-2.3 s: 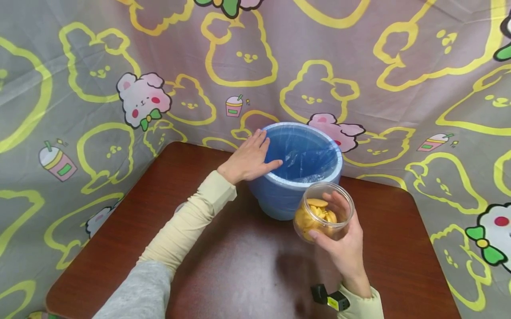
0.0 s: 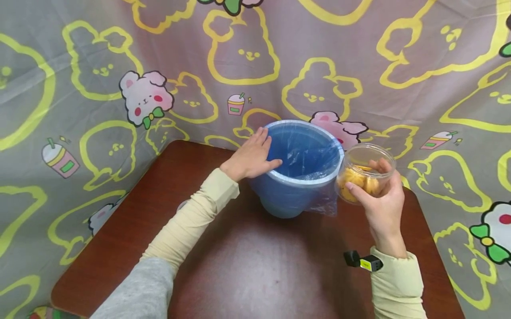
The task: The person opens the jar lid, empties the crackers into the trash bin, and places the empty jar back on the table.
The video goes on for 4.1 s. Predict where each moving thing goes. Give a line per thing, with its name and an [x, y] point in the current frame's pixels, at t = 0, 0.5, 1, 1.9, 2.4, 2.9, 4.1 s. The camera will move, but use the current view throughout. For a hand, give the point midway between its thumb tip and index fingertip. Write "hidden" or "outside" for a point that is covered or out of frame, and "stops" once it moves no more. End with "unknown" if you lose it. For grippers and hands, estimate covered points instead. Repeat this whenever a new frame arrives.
clear plastic jar: [364, 174] [369, 165] [366, 159] [359, 159] [356, 158] [356, 157] [347, 153]
bunch of round golden crackers: [359, 182] [367, 173] [366, 166] [364, 165] [362, 166] [358, 163] [349, 157]
right hand: [363, 173] [367, 163] [364, 157] [360, 158] [361, 161] [360, 158] [354, 154]

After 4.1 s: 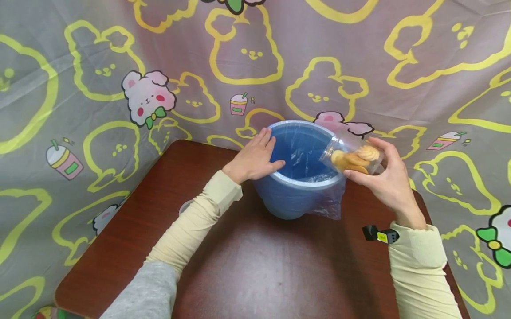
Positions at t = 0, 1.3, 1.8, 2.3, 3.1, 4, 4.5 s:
clear plastic jar: [352, 155] [349, 155] [346, 156] [344, 157] [343, 157] [340, 159] [339, 159]
bunch of round golden crackers: [354, 159] [351, 160] [349, 161] [342, 160] [342, 161] stops
right hand: [359, 156] [356, 156] [353, 157] [352, 158] [351, 158] [348, 160] [346, 161]

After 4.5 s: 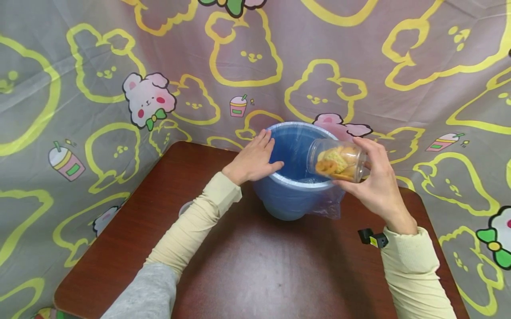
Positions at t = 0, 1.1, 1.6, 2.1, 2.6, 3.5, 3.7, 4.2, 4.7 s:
bunch of round golden crackers: [337, 163] [333, 163] [332, 162] [332, 162] [315, 165] hidden hidden hidden hidden

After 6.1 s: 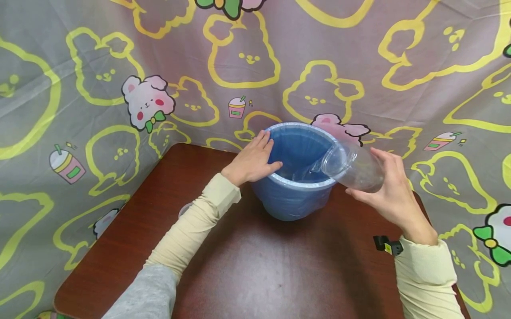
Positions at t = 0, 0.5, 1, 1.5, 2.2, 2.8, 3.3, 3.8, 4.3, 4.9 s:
clear plastic jar: [353, 167] [360, 171] [362, 174] [362, 176] [364, 179] [363, 184] [360, 186] [358, 188] [355, 191] [350, 194]
right hand: [361, 172] [364, 177] [364, 181] [365, 183] [365, 187] [362, 189] [358, 192] [356, 194] [353, 196] [348, 200]

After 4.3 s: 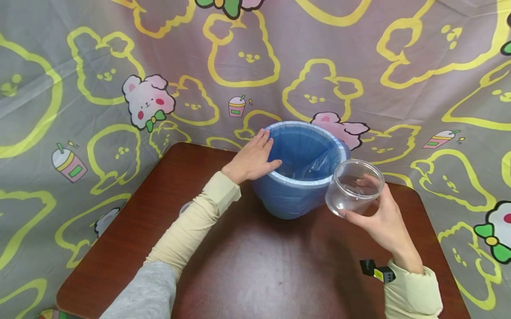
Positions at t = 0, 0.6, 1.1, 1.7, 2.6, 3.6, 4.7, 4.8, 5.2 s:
clear plastic jar: [354, 189] [350, 192] [346, 195] [340, 200] [331, 205] [319, 210] [311, 218] [309, 219] [304, 223]
right hand: [352, 194] [347, 198] [342, 202] [336, 207] [327, 211] [317, 215] [308, 223] [307, 224] [303, 228]

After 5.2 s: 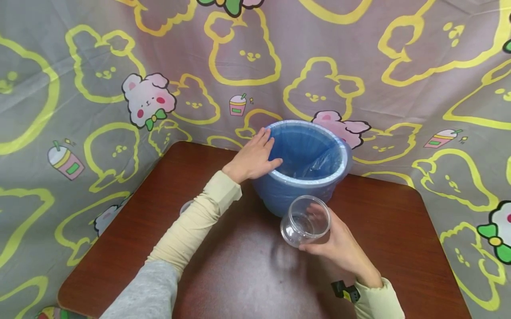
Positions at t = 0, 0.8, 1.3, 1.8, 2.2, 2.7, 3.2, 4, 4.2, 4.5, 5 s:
clear plastic jar: [305, 222] [300, 228] [296, 229] [293, 233] [293, 233] [291, 236] [289, 238] [287, 241] [287, 242] [286, 244] [284, 246]
right hand: [304, 226] [300, 233] [297, 234] [294, 239] [293, 238] [293, 241] [292, 242] [289, 245] [288, 247] stops

